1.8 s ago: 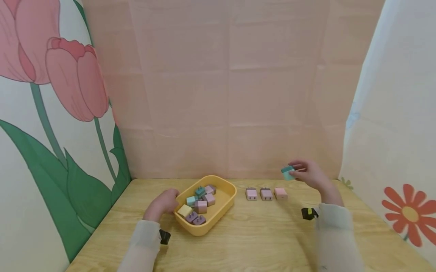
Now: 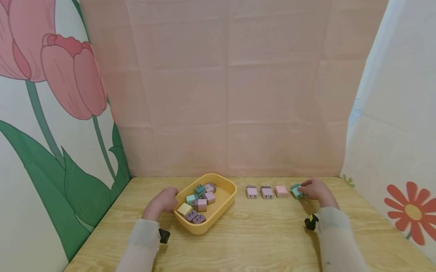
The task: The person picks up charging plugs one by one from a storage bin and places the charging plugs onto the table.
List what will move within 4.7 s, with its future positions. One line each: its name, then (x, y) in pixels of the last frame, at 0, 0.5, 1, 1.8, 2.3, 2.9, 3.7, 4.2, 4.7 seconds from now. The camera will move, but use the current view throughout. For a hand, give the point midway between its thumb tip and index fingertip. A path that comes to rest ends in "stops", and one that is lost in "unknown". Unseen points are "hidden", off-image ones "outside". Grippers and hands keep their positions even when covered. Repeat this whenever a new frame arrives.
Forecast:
right hand: (312, 187) (313, 191) (310, 194) (312, 196) (312, 195) (313, 193) (296, 173) (254, 172) (211, 198)

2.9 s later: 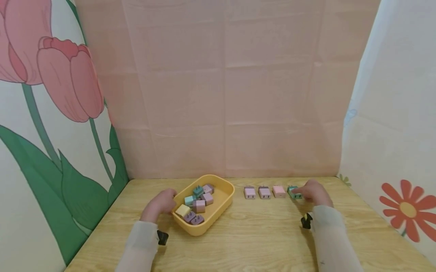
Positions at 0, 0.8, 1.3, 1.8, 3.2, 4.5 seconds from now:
right hand: (310, 192) (293, 173) (252, 172) (209, 199) (207, 211) (207, 208)

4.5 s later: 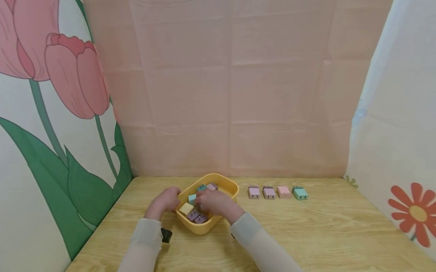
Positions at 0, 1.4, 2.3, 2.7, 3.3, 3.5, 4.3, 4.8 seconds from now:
lilac charging plug: hidden (206, 199) (225, 188) (242, 186) (254, 199) (255, 202) (255, 207) (255, 208)
right hand: (210, 208) (217, 202) (236, 190) (253, 189) (267, 200) (269, 202) (268, 206) (269, 207)

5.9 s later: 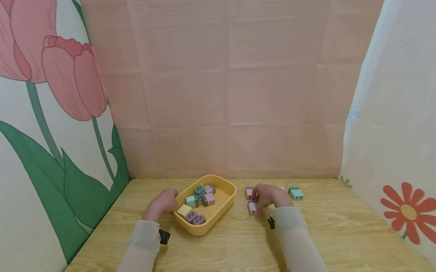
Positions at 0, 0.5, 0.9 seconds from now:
right hand: (265, 206) (260, 193) (252, 188)

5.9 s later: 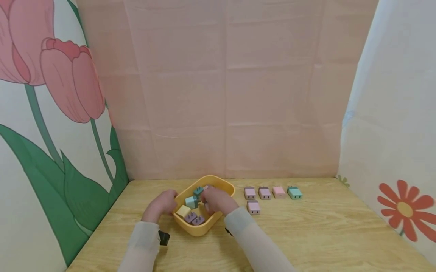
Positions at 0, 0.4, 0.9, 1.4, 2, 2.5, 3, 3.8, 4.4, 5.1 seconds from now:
lilac charging plug: (207, 206) (207, 203) (212, 196) (238, 196) (266, 198) (270, 199) (270, 202) (270, 206) stops
right hand: (217, 206) (217, 202) (222, 196) (248, 198) (276, 200) (279, 199) (280, 203) stops

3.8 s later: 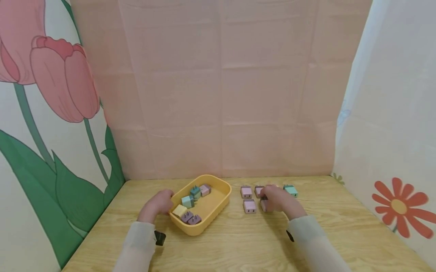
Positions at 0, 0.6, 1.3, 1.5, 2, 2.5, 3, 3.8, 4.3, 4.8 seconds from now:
right hand: (273, 204) (273, 204) (272, 203) (273, 203) (272, 203) (272, 201) (268, 194) (227, 187) (202, 200) (199, 204)

